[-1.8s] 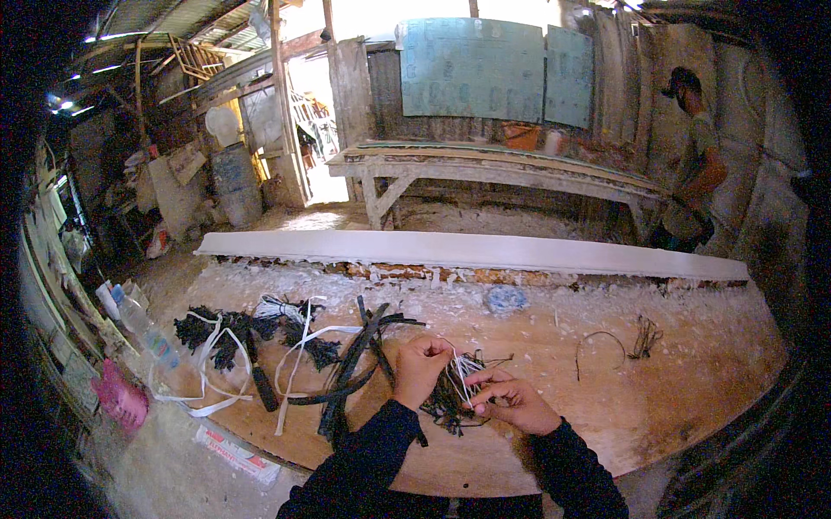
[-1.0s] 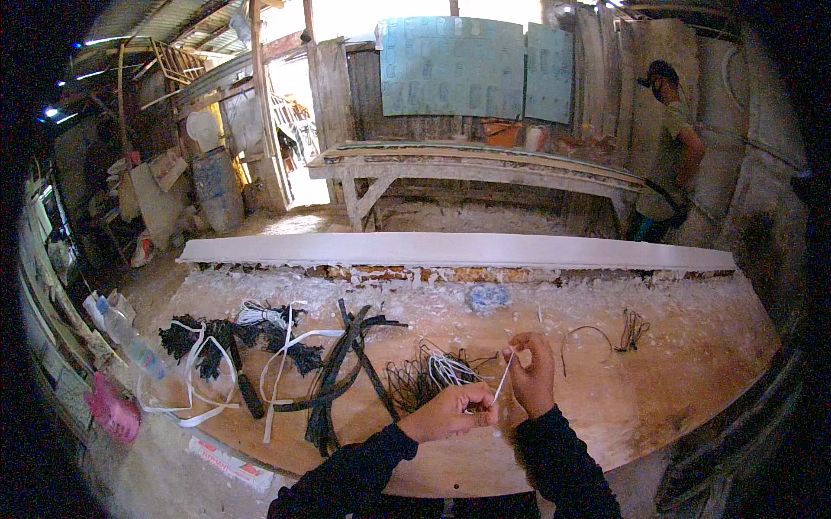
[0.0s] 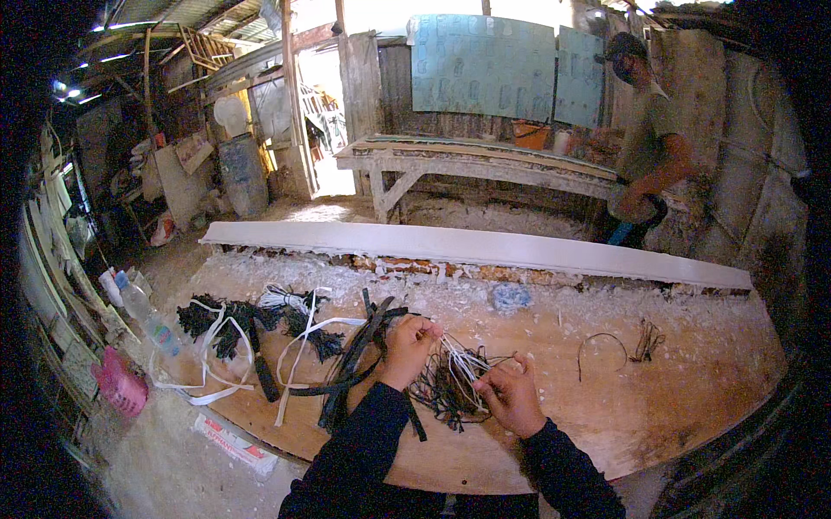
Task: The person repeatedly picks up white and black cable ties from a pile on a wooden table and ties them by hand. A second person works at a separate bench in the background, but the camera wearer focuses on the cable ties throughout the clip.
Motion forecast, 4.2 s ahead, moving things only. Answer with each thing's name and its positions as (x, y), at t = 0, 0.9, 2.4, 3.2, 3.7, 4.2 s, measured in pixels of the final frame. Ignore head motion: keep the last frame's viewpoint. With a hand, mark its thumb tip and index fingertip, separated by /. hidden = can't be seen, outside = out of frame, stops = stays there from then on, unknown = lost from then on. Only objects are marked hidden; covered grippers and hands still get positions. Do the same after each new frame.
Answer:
white plastic tying strip: (306, 332) (306, 332) (397, 338) (476, 362) (473, 380) (488, 395)
left hand: (439, 328)/(432, 331) (390, 359)/(379, 352) (399, 310)/(399, 313) (475, 361)/(482, 360) (460, 349)/(464, 349) (488, 380)/(483, 380)
right hand: (481, 387)/(483, 387) (501, 372)/(507, 370) (493, 376)/(493, 373) (485, 389)/(486, 380) (481, 404)/(480, 386) (493, 378)/(494, 376)

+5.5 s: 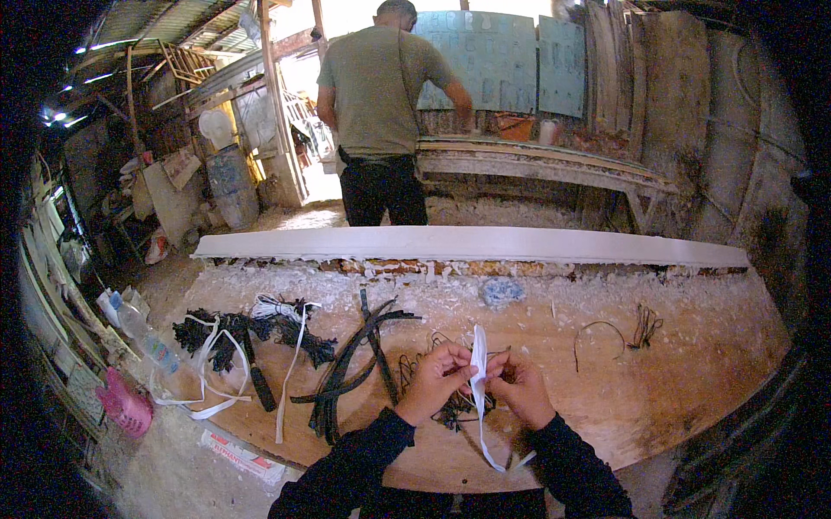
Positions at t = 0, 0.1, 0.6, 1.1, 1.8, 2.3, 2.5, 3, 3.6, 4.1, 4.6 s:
white plastic tying strip: (479, 389) (479, 384) (483, 378) (474, 370) (481, 366) (479, 361) (479, 358) (481, 359) (484, 357) (472, 346) (479, 349)
left hand: (474, 370)/(470, 359) (474, 367)/(470, 354) (485, 378)/(471, 337) (475, 367)/(462, 329) (479, 373)/(471, 331) (478, 370)/(468, 329) (477, 371)/(466, 326) (479, 371)/(468, 329) (487, 384)/(466, 328) (474, 369)/(454, 321) (475, 371)/(456, 322)
right hand: (483, 382)/(488, 371) (486, 377)/(489, 366) (488, 370)/(498, 358) (480, 379)/(489, 352) (486, 376)/(497, 353) (482, 384)/(492, 348) (482, 385)/(491, 348) (487, 378)/(498, 347) (491, 374)/(502, 345) (495, 367)/(510, 338) (481, 380)/(494, 349)

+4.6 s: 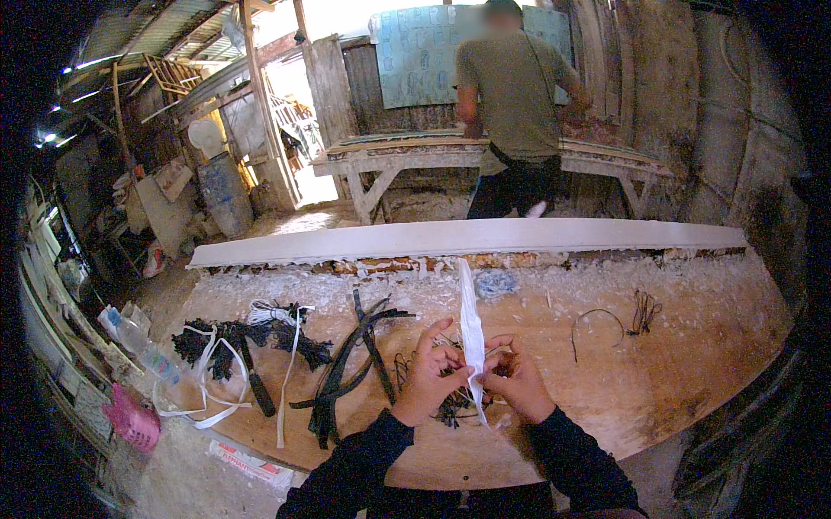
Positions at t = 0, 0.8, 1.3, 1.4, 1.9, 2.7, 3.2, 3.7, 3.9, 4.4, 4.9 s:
white plastic tying strip: (474, 348) (481, 345) (482, 345) (482, 348) (468, 338) (480, 333) (470, 331) (478, 326) (472, 336) (473, 329) (465, 326)
left hand: (471, 370)/(449, 322) (477, 376)/(471, 349) (473, 372)/(472, 361) (473, 369)/(472, 360) (460, 361)/(458, 354) (473, 369)/(472, 352) (466, 367)/(468, 353) (466, 370)/(466, 354) (465, 366)/(465, 348) (474, 373)/(468, 343) (469, 366)/(461, 339)
right hand: (477, 379)/(489, 347) (481, 374)/(492, 370) (484, 370)/(495, 368) (486, 371)/(496, 368) (479, 370)/(486, 357) (486, 369)/(491, 368) (475, 383)/(478, 367) (476, 377)/(481, 377) (484, 370)/(489, 372) (488, 365)/(497, 364) (480, 377)/(478, 369)

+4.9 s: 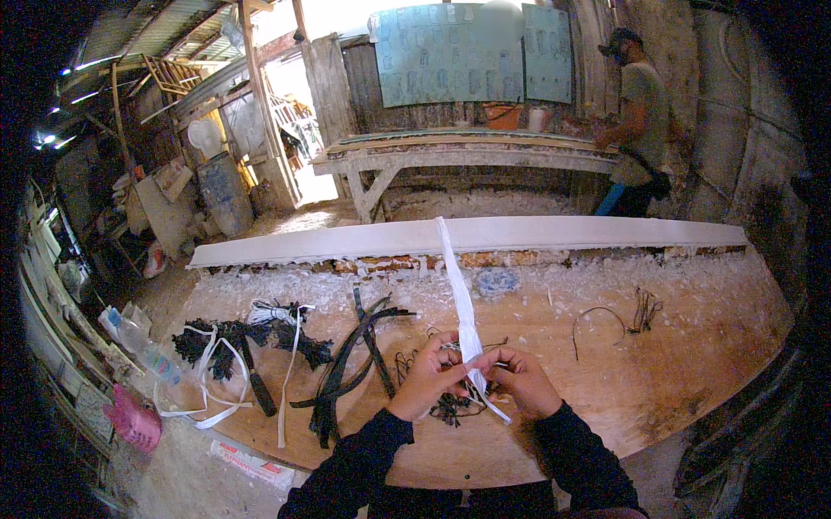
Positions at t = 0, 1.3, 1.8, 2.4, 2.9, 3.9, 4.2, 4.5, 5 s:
white plastic tying strip: (466, 324) (460, 326) (463, 326) (474, 333) (481, 339) (443, 357) (449, 362) (465, 373) (473, 365)
left hand: (470, 364)/(462, 337) (466, 364)/(458, 334) (473, 366)/(473, 346) (482, 378)/(477, 343) (480, 383)/(479, 348) (439, 337)/(445, 338) (454, 347)/(455, 348) (470, 361)/(467, 366) (469, 363)/(468, 369)
right hand: (481, 376)/(479, 367) (475, 380)/(480, 354) (481, 373)/(482, 363) (484, 367)/(487, 358) (487, 363)/(490, 355) (468, 404)/(475, 398) (468, 395)/(470, 395) (475, 379)/(476, 381) (486, 365)/(487, 368)

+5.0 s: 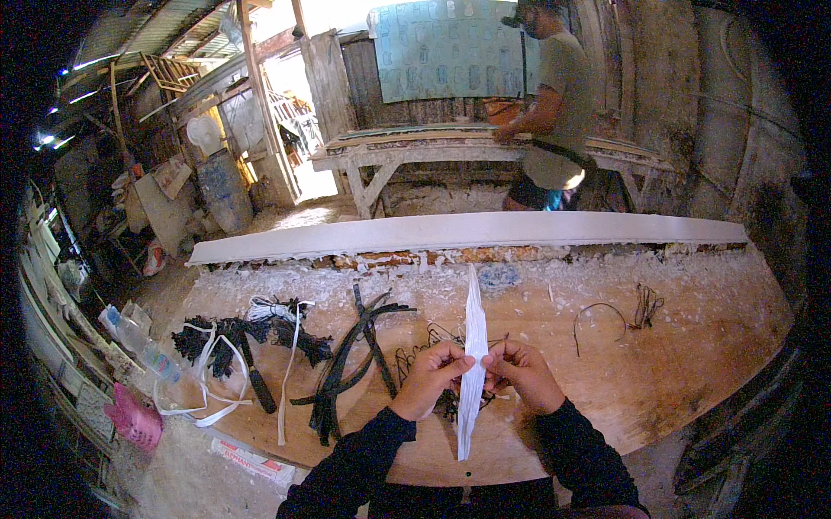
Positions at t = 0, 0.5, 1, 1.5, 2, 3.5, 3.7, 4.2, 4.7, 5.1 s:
white plastic tying strip: (474, 361) (471, 359) (475, 353) (473, 351) (479, 350) (479, 349) (479, 353) (483, 351) (487, 344) (474, 342)
left hand: (471, 359)/(469, 365) (463, 352)/(463, 361) (478, 367)/(476, 368) (478, 369)/(482, 362) (479, 368)/(484, 363) (474, 364)/(475, 363) (475, 367)/(475, 362) (478, 368)/(476, 364) (475, 367)/(475, 368) (445, 348)/(451, 348)

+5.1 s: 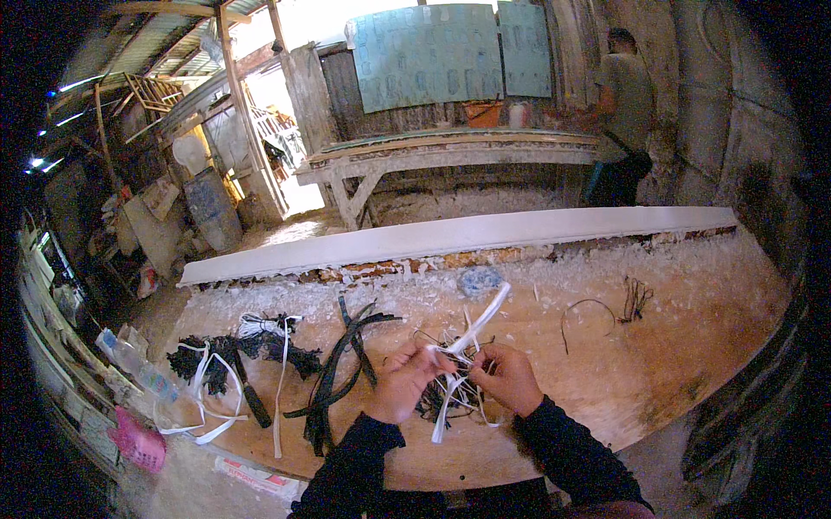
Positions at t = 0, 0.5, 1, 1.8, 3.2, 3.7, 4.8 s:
white plastic tying strip: (457, 346) (253, 336) (392, 336) (469, 340) (455, 325) (432, 313) (428, 361)
narrow white plastic strip piece: (445, 402) (478, 377) (449, 397) stops
left hand: (428, 355)/(435, 354) (241, 335)/(245, 330) (390, 340)/(389, 334) (411, 357)/(414, 351) (391, 344)/(398, 334) (402, 342)/(402, 339) (450, 369)/(456, 365)
right hand: (474, 369)/(482, 368) (481, 367)/(487, 369) (500, 330)/(492, 327) (519, 324)/(515, 322) (553, 310)/(543, 304) (540, 319)/(531, 315) (465, 372)/(465, 371)

